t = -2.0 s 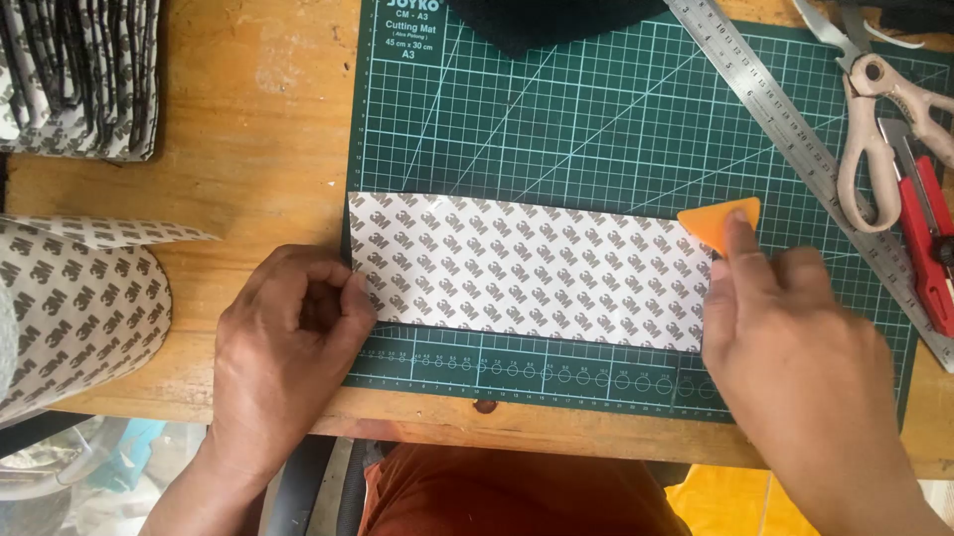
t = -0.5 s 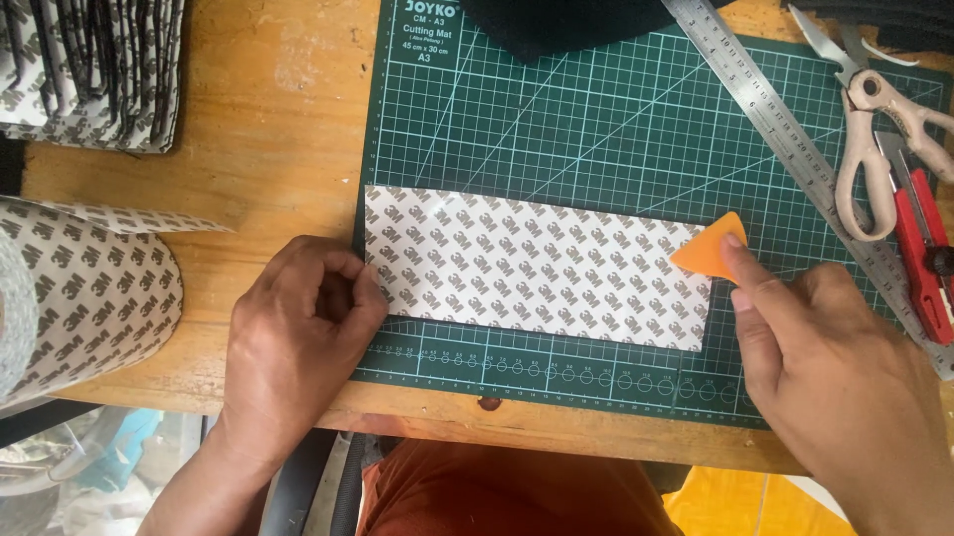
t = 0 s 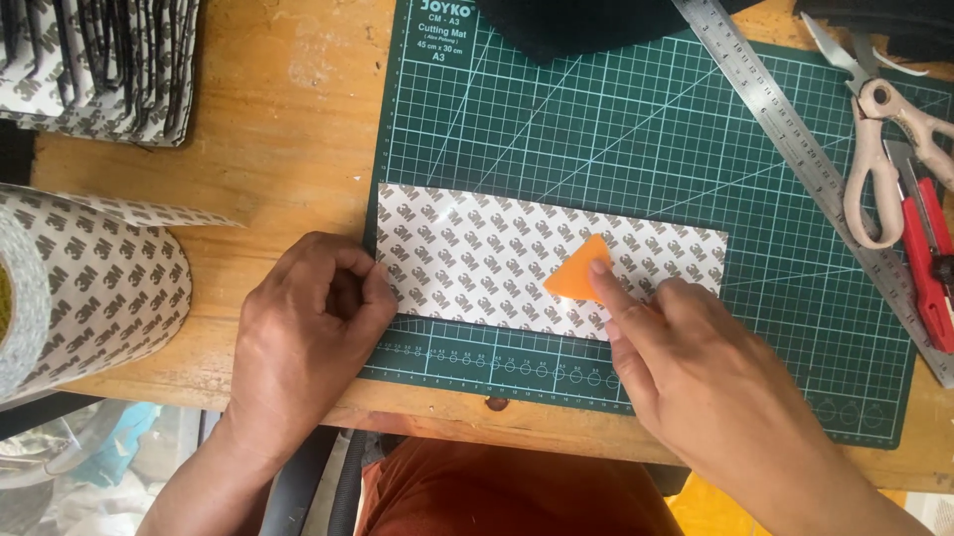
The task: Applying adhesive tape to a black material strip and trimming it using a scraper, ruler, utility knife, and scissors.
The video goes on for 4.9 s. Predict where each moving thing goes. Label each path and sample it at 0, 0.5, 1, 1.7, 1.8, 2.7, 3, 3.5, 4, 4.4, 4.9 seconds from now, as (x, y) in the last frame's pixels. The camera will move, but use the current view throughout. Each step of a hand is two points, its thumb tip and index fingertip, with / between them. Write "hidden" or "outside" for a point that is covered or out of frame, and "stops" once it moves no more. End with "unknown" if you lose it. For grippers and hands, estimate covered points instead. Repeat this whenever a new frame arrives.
black fabric strip with 3M tape backing: (546, 264) (547, 267) (541, 262) (515, 271) (515, 271) (533, 267) (497, 275) (495, 277) (539, 249) (540, 256) (525, 237)
orange plastic scraper: (580, 274) (557, 223) (553, 292) (497, 222) (497, 215) (526, 219) (478, 228) (476, 231) (529, 294) (603, 316) (458, 242)
right hand: (611, 351)/(591, 254) (591, 294)/(576, 207) (604, 358)/(573, 290) (535, 285)/(513, 212) (534, 277)/(511, 204) (558, 286)/(546, 210) (517, 285)/(491, 217) (532, 294)/(491, 226) (595, 350)/(548, 293) (671, 374)/(622, 308) (500, 299)/(468, 228)

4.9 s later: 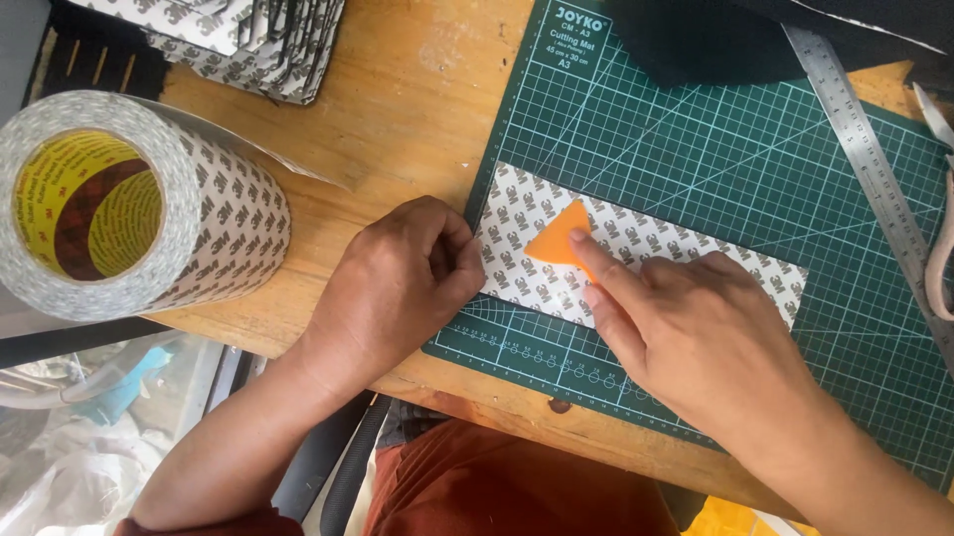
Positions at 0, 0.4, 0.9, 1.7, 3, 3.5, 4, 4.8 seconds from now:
black fabric strip with 3M tape backing: (634, 246) (632, 233) (612, 225) (544, 271) (622, 239) (617, 239) (635, 262) (636, 269)
orange plastic scraper: (560, 240) (555, 223) (540, 224) (524, 207) (506, 246) (522, 268) (602, 299) (659, 302)
left hand: (471, 252)/(456, 256) (471, 247)/(454, 257) (470, 246)/(453, 256) (459, 243)/(444, 256) (459, 245)/(439, 248) (457, 240)/(438, 252) (454, 244)/(441, 252) (592, 402)/(569, 315)
right hand: (593, 301)/(571, 227) (594, 287)/(570, 219) (583, 285)/(547, 215) (573, 265)/(543, 199) (551, 312)/(518, 244) (594, 330)/(536, 265) (683, 362)/(621, 295) (700, 381)/(673, 306)

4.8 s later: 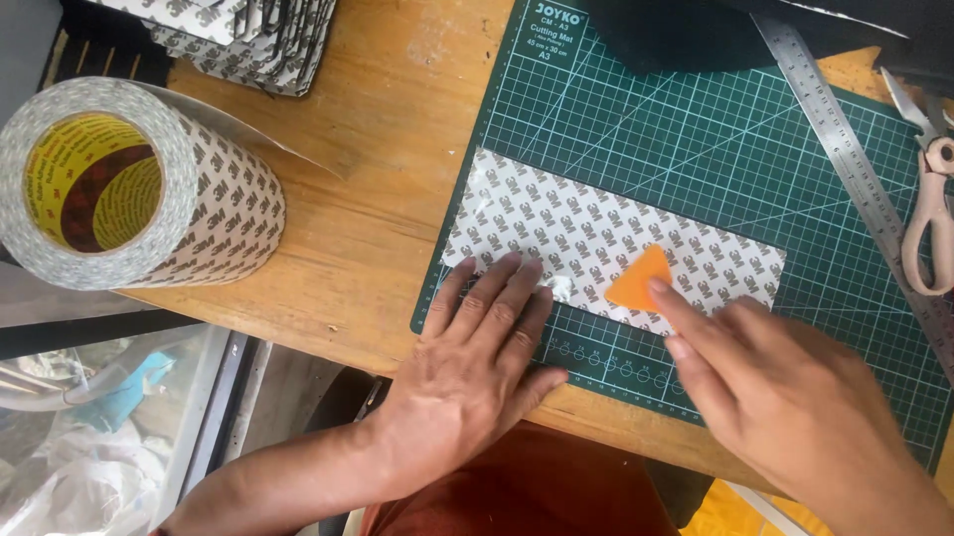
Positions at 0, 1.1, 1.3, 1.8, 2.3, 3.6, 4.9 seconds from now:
black fabric strip with 3M tape backing: (611, 246) (496, 233) (503, 228) (602, 205) (614, 201) (611, 245) (618, 257)
orange plastic scraper: (639, 283) (493, 172) (503, 161) (494, 234) (498, 232) (635, 303) (654, 228)
left hand: (573, 375)/(550, 292) (564, 370)/(543, 290) (565, 370)/(545, 291) (569, 370)/(541, 287) (477, 313)/(489, 274) (487, 331)/(513, 299) (561, 358)/(545, 294)
right hand: (681, 358)/(652, 285) (522, 227)/(504, 165) (527, 215)/(512, 153) (553, 290)/(506, 235) (563, 283)/(505, 235) (693, 371)/(650, 298) (720, 297)/(672, 229)

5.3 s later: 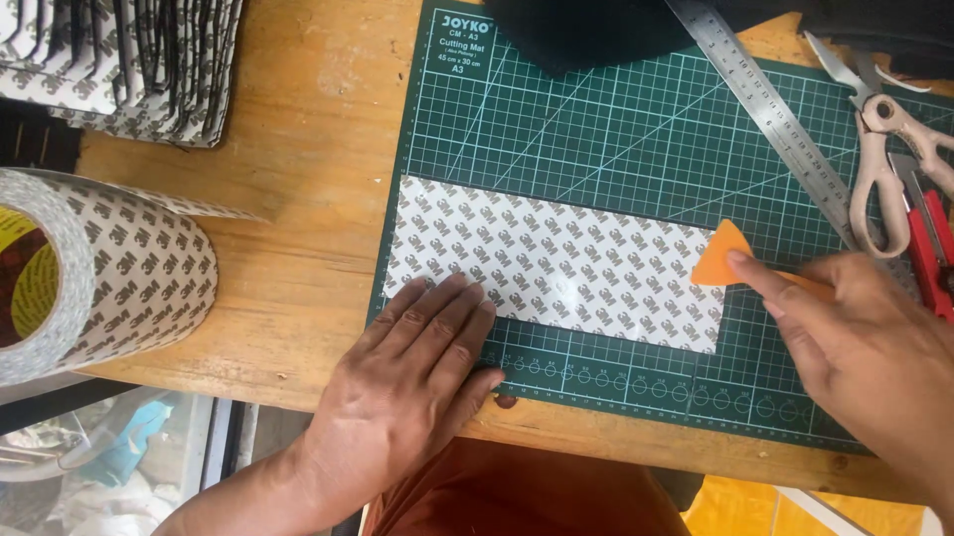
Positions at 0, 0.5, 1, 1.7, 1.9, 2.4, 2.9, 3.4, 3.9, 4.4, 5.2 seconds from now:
black fabric strip with 3M tape backing: (558, 264) (562, 258) (563, 270) (647, 229) (607, 265) (593, 239) (599, 257) (603, 237) (676, 247) (670, 239) (580, 202)
orange plastic scraper: (720, 258) (611, 319) (817, 294) outside (778, 308) (588, 290) (749, 343) (554, 250) (478, 191) (474, 175) (470, 254)
left hand: (510, 373)/(494, 308) (485, 345)/(497, 296) (502, 304)/(508, 224) (511, 244)/(523, 235) (484, 332)/(540, 300) (558, 403)/(544, 296) (566, 397)/(541, 294) (597, 447)/(552, 318) (592, 431)/(556, 320) (592, 425)/(554, 320) (582, 413)/(554, 324)
right hand: (780, 318)/(740, 258) (706, 388)/(619, 309) (773, 341)/(839, 248) (817, 293)/(848, 275) (763, 369)/(785, 322) (634, 327)/(584, 272) (805, 409)/(760, 323) (596, 308)/(560, 233) (505, 240)/(470, 175) (496, 225)/(471, 162) (531, 294)/(461, 239)

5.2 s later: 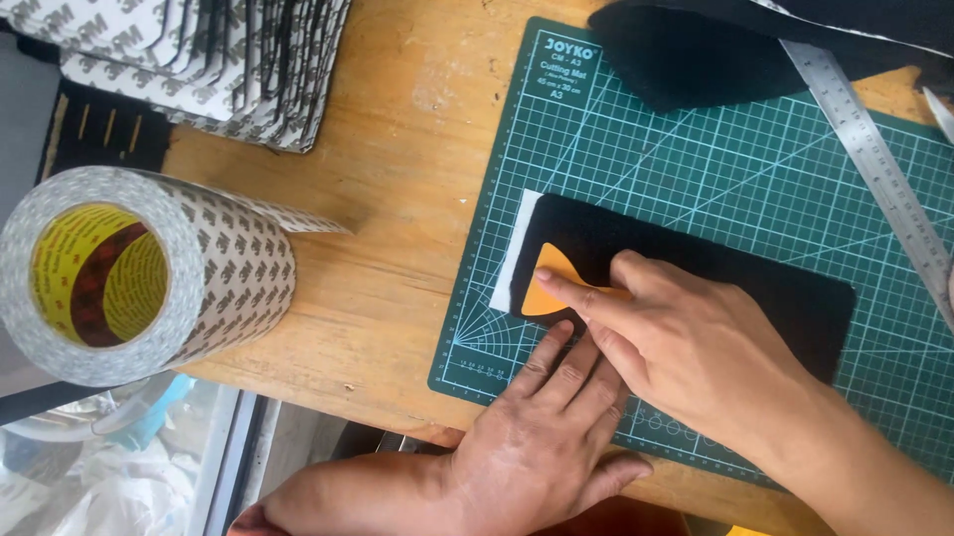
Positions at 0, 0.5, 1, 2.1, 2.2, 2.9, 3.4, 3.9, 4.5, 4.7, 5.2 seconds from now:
black fabric strip with 3M tape backing: (678, 250) (667, 248) (644, 283) (711, 279) (716, 290) (709, 309) (711, 311) (718, 333) (749, 391) (739, 396) (703, 314)
orange plastic scraper: (549, 286) (542, 277) (720, 217) (892, 184) (884, 184) (843, 204) (818, 205) (829, 266) (811, 271) (796, 282) (782, 299)
left hand: (665, 470)/(635, 370) (656, 466)/(631, 373) (655, 476)/(635, 375) (660, 203)/(600, 239) (669, 215)/(645, 247) (658, 217)/(618, 275) (668, 250)/(647, 264) (666, 267)/(675, 245) (690, 289)/(718, 279) (680, 269)/(704, 287) (670, 261)/(674, 282)
right hand: (608, 334)/(541, 270) (590, 321)/(531, 260) (678, 280)/(738, 249) (830, 216)/(804, 193) (824, 226)/(805, 201) (769, 235)/(780, 217) (759, 231)/(765, 208) (735, 271)/(766, 235) (733, 332)/(724, 276) (719, 333)/(711, 281) (686, 348)/(707, 280)

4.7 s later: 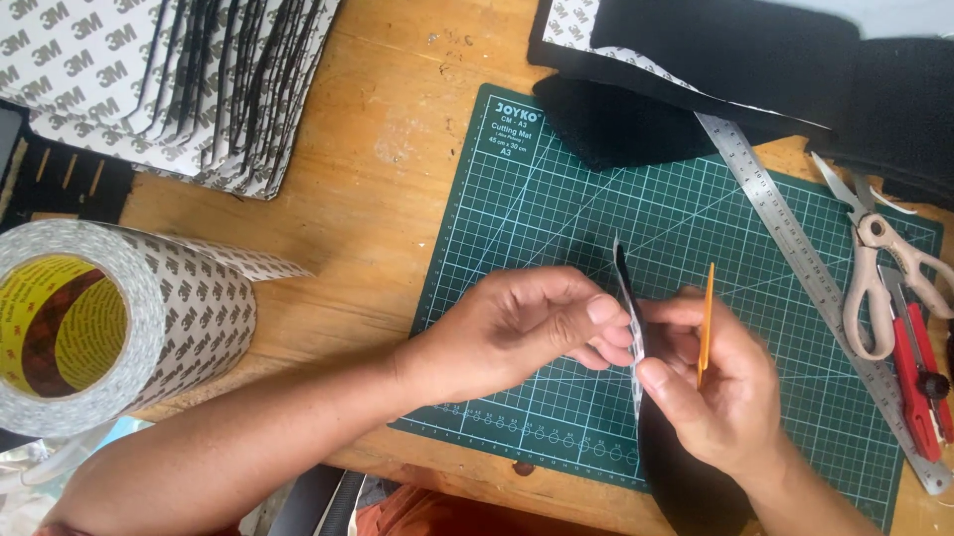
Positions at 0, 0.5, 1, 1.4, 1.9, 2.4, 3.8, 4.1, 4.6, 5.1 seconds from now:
black fabric strip with 3M tape backing: (660, 426) (630, 353) (651, 429) (651, 424) (640, 417) (665, 363) (621, 355) (619, 354) (617, 326) (652, 368)
orange plastic scraper: (707, 323) (698, 336) (713, 335) (707, 321) (701, 315) (755, 261) (738, 271) (734, 270) (717, 263) (723, 256)
left hand: (604, 315)/(627, 330) (597, 308)/(603, 325) (616, 360)/(623, 353) (621, 371)/(624, 359) (615, 369)/(601, 330) (588, 305)/(597, 273) (565, 248)/(559, 238) (565, 248)/(559, 253) (558, 248)/(538, 241) (595, 314)/(600, 324)
right hand: (645, 369)/(640, 321) (620, 382)/(636, 321) (649, 380)/(641, 341) (651, 368)/(644, 355) (624, 363)/(637, 321) (696, 284)/(711, 251) (673, 291)/(700, 282) (670, 293)/(696, 282) (693, 283)/(752, 249) (597, 371)/(625, 308)

